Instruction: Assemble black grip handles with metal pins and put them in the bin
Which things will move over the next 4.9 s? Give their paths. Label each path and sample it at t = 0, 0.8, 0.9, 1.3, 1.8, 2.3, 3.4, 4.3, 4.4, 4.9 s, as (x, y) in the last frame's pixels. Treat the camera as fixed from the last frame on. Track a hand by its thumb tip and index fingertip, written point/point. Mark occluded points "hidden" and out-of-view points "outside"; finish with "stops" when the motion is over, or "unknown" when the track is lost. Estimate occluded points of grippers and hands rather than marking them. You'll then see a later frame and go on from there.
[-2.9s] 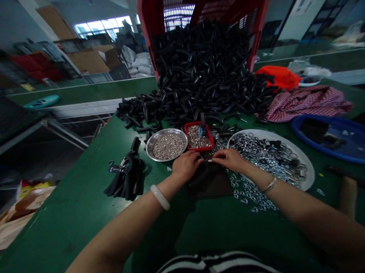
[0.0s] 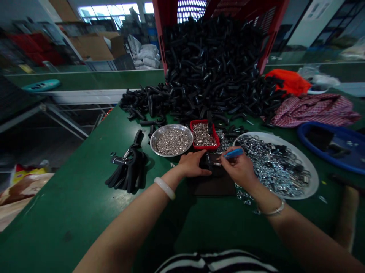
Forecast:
small blue-handled tool: (231, 155) (233, 152) (227, 155) (232, 152) (219, 146) (230, 152) (205, 126) stops
left hand: (211, 173)/(206, 150) (204, 161)/(205, 150) (204, 161)/(205, 150) (205, 162)/(205, 150) (205, 162)/(205, 150) (205, 162)/(204, 150) (175, 144)/(173, 143) (176, 143)/(176, 141) (176, 143)/(177, 142) (181, 140)/(182, 141)
right hand: (220, 159)/(224, 153) (219, 155)/(227, 153) (218, 158)/(224, 155) (220, 156)/(226, 151) (212, 153)/(212, 147) (217, 155)/(223, 154) (182, 142)/(181, 141) (201, 142)/(200, 143) (210, 148)/(210, 149) (224, 160)/(220, 161)

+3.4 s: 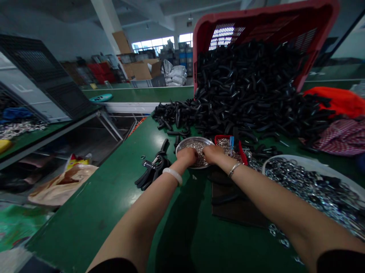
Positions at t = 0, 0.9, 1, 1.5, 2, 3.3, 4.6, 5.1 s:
left hand: (198, 157)/(196, 156) (199, 156)/(199, 154) (200, 156)/(200, 156) (206, 155)/(206, 155) (233, 179)/(231, 178) (229, 174)/(230, 176) (238, 182)/(235, 180) (236, 183)/(236, 182)
right hand: (206, 156)/(205, 155) (227, 160)/(225, 160) (237, 167)/(236, 168) (253, 184)/(248, 183) (257, 188)/(249, 184) (239, 181)/(237, 182) (246, 202)/(240, 192) (246, 202)/(240, 191)

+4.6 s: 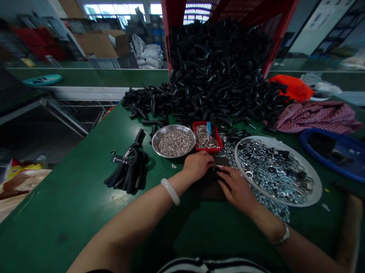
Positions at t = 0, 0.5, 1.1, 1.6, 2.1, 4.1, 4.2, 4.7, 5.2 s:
wooden-handled hammer: (352, 218) (352, 218) (352, 218) (352, 218) (352, 218) (254, 185) (252, 185) (281, 177) (255, 186)
left hand: (214, 165)/(212, 163) (212, 165)/(213, 165) (214, 167)/(210, 167) (211, 168)/(211, 167) (212, 170)/(210, 169) (210, 186)/(215, 170) stops
right hand: (221, 181)/(216, 174) (221, 181)/(216, 173) (222, 182)/(216, 174) (222, 181)/(216, 174) (221, 182)/(217, 175) (289, 222)/(274, 197) (289, 222)/(272, 198) (301, 225)/(295, 197) (293, 225)/(279, 202)

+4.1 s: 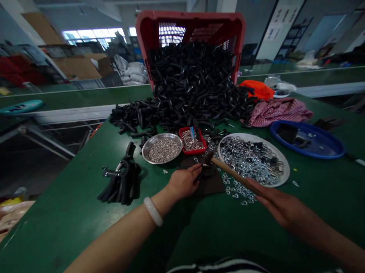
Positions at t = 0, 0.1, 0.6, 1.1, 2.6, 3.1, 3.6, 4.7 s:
black hand gripper with metal spring: (202, 169) (202, 168) (201, 169) (201, 169) (196, 171) (118, 168) (122, 164) (118, 167)
wooden-handled hammer: (231, 172) (231, 173) (250, 162) (233, 174) (257, 161) hidden hidden (323, 188)
left hand: (198, 181)/(201, 167) (198, 182)/(202, 167) (198, 183)/(202, 168) (197, 182)/(202, 167) (195, 183)/(191, 164) (123, 172)/(108, 166) (135, 165)/(118, 165) (216, 161)/(213, 161)
right hand: (261, 197)/(248, 180) (261, 197)/(248, 181) (269, 197)/(262, 176) (264, 199)/(251, 182) (274, 197)/(268, 175) unknown

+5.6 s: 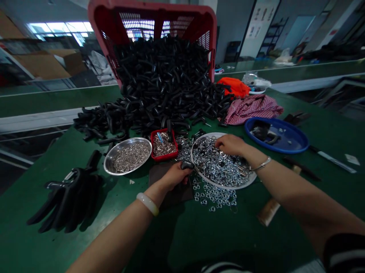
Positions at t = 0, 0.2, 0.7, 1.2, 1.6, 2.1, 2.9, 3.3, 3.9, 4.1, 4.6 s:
black grip handle: (186, 167) (186, 168) (206, 160) (210, 159) (191, 161) (182, 169) (179, 165) (182, 163) (174, 161) stops
small metal spring: hidden hidden hidden (234, 161) (219, 150) (210, 152) (196, 156) (192, 160) (190, 163) (188, 167) (187, 168)
left hand: (193, 170)/(189, 169) (193, 171)/(189, 171) (204, 165)/(205, 164) (208, 162)/(208, 160) (201, 162)/(199, 163) (190, 166)/(188, 166) (184, 162)/(184, 161) (189, 159)/(186, 159) (184, 161)/(181, 159) (184, 162)/(181, 160) (182, 164)/(178, 162)
right hand: (222, 148)/(217, 149) (240, 160)/(237, 162) (238, 161)/(242, 163) (232, 160)/(232, 160) (219, 150)/(225, 158) (207, 146)/(212, 153) (193, 149)/(199, 156) (191, 152)/(194, 158) (190, 161)/(194, 161) (190, 167)/(191, 164) (188, 169)/(190, 165)

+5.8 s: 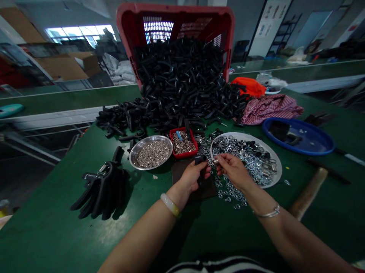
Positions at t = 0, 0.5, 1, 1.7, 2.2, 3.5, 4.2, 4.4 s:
black grip handle: (201, 164) (203, 165) (207, 167) (209, 167) (207, 166) (204, 168) stops
small metal spring: (216, 161) (218, 160) hidden hidden hidden hidden (208, 158) (210, 159)
left hand: (208, 161)/(205, 161) (212, 162)/(209, 161) (214, 164)/(212, 163) (219, 165)/(216, 165) (216, 163)/(214, 163) (205, 157)/(211, 163) (201, 156)/(208, 161) (202, 156)/(208, 162)
right hand: (217, 157)/(216, 158) (219, 156)/(218, 159) (221, 149)/(219, 149) (214, 149)/(213, 150) (218, 154)/(217, 152) (223, 154)/(218, 155) (209, 160)/(207, 155) (208, 162)/(207, 158)

